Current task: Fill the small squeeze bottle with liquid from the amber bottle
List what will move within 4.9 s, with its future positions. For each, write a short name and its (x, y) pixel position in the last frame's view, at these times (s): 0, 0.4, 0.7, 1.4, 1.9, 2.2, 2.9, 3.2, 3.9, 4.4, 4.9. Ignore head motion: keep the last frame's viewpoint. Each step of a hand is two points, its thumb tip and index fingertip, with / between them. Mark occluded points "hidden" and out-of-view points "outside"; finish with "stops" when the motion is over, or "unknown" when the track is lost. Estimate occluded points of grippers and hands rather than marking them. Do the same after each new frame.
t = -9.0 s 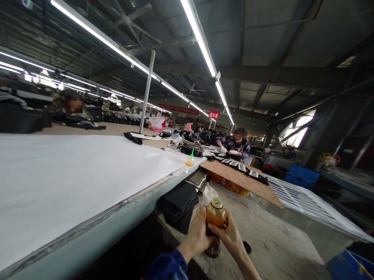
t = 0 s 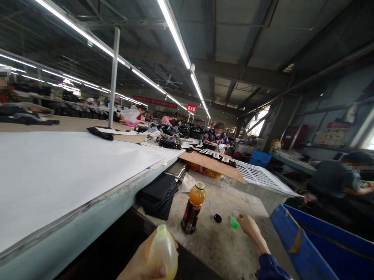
amber bottle with dark label: (193, 208) (191, 209) (189, 213) (218, 222) (216, 225) (216, 224) (220, 225) (219, 227) (221, 227) (224, 227) (227, 225)
small translucent squeeze bottle: (163, 254) (162, 244) (157, 241) (186, 248) (187, 252) (187, 253) (187, 254) (189, 254) (189, 254) (193, 254) (196, 254)
left hand: (164, 263)/(173, 234) (167, 253)/(166, 226) (162, 254)/(161, 222) (194, 274)/(185, 226) outside/(186, 228) outside/(186, 229) outside/(186, 231) outside/(188, 231) outside/(188, 232) outside/(192, 233) (196, 275)/(195, 235)
right hand: (235, 212)/(238, 214) (190, 211)/(196, 200) (189, 210)/(196, 202) (214, 224)/(218, 203) (221, 220)/(226, 201) (223, 221)/(225, 200) (231, 214)/(227, 197) (233, 214)/(229, 197) (232, 215)/(230, 197) (233, 215)/(230, 196) (235, 216)/(232, 197)

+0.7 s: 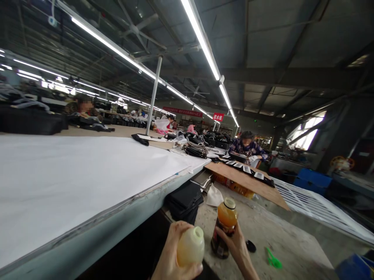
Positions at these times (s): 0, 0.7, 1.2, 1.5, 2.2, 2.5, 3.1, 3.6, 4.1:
amber bottle with dark label: (224, 228) hidden (276, 248) (271, 248) (275, 252) (276, 252) (279, 254) (282, 255) (287, 255)
small translucent squeeze bottle: (191, 248) (221, 265) (223, 270) (224, 270) (223, 273) (225, 274) (225, 273) (229, 275) (233, 277)
left hand: (196, 263)/(194, 230) outside/(219, 242) outside/(220, 244) outside/(221, 244) outside/(221, 247) outside/(223, 248) outside/(223, 249) outside/(226, 252) outside/(229, 254)
right hand: (218, 226)/(225, 218) (251, 250)/(256, 226) (262, 247)/(267, 225) (263, 249)/(266, 225) (274, 243)/(269, 221) (278, 244)/(272, 221) (276, 245)/(273, 222) (278, 245)/(273, 221) (281, 247)/(276, 223)

